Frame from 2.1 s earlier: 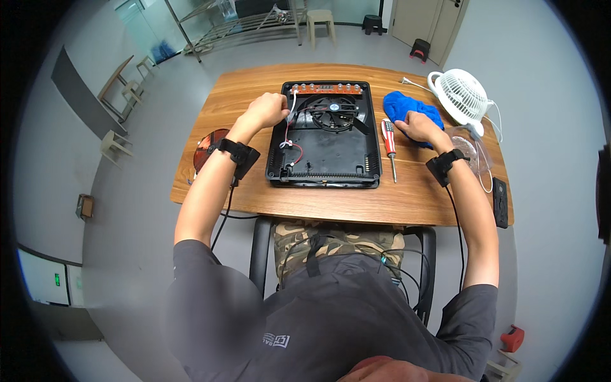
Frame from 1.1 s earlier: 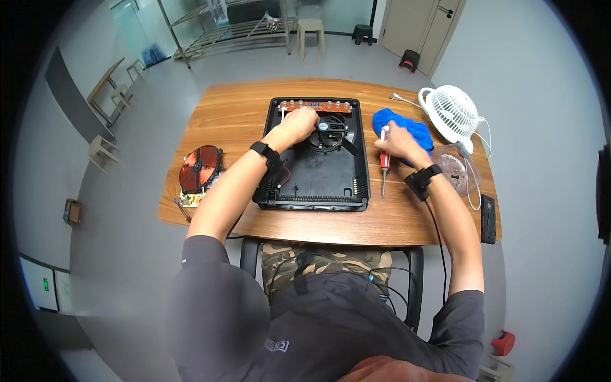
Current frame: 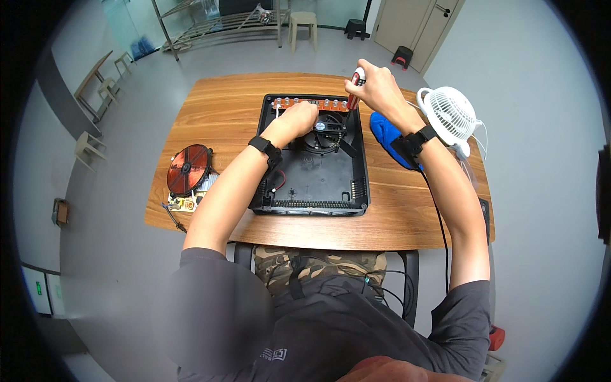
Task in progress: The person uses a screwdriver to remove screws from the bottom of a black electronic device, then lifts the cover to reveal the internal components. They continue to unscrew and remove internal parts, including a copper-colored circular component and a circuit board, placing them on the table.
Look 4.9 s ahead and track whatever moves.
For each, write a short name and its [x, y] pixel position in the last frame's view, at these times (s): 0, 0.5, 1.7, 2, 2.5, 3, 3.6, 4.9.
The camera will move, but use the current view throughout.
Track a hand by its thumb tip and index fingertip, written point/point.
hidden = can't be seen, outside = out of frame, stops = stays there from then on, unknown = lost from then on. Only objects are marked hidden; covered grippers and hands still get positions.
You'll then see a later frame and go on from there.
right hand: [347, 81]/[363, 77] [339, 81]/[361, 80] [350, 83]/[365, 79] [340, 86]/[362, 79] [348, 80]/[363, 73] [350, 83]/[366, 76] [349, 82]/[361, 74] [341, 87]/[350, 71]

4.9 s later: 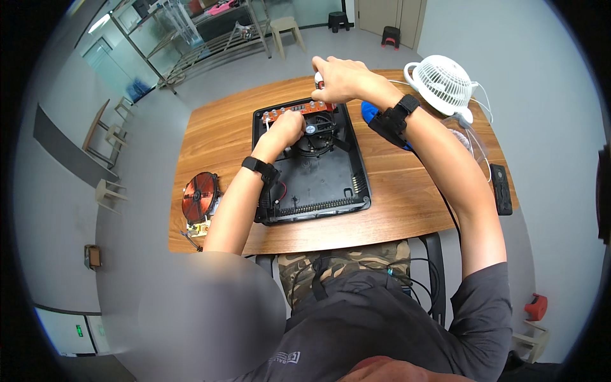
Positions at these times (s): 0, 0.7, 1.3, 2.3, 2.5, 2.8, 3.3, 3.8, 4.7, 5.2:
red and white screwdriver: [323, 96] [335, 97] [333, 96] [333, 97] [333, 97] [333, 97] [334, 97] [331, 96] [333, 97] [335, 93]
left hand: [298, 132]/[300, 131] [298, 134]/[300, 131] [297, 134]/[300, 131] [297, 133]/[300, 131] [297, 133]/[300, 131] [297, 133]/[300, 131] [296, 133]/[301, 130] [297, 133]/[300, 130] [301, 133]/[301, 130] [332, 125]/[328, 119]
right hand: [316, 87]/[323, 68] [324, 80]/[337, 70] [327, 78]/[337, 68] [327, 76]/[339, 69] [327, 78]/[339, 69] [326, 77]/[339, 69] [328, 78]/[340, 70] [326, 77]/[338, 69] [327, 76]/[340, 68] [332, 76]/[346, 68]

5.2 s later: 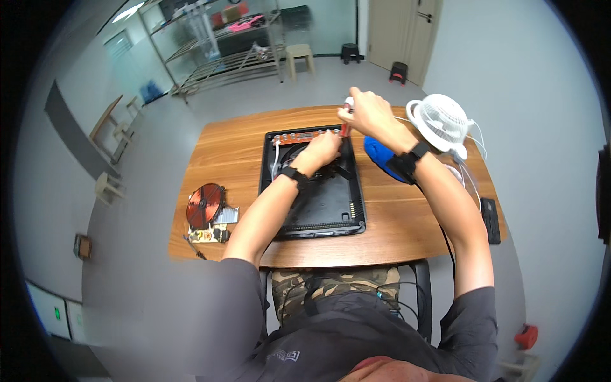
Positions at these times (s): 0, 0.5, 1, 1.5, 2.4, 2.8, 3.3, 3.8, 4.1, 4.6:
red and white screwdriver: [346, 125] [354, 122] [354, 122] [359, 122] [313, 128] [294, 131] [292, 131] [289, 130] [286, 129] [280, 128]
left hand: [338, 154]/[336, 148] [342, 150]/[342, 146] [345, 154]/[341, 148] [330, 147]/[322, 143] [245, 183]/[244, 177] [277, 149]/[281, 137] [294, 140]/[294, 136] [298, 139]/[292, 132] [300, 138]/[289, 131] [291, 136]/[290, 132]
right hand: [344, 109]/[357, 103] [351, 106]/[365, 98] stops

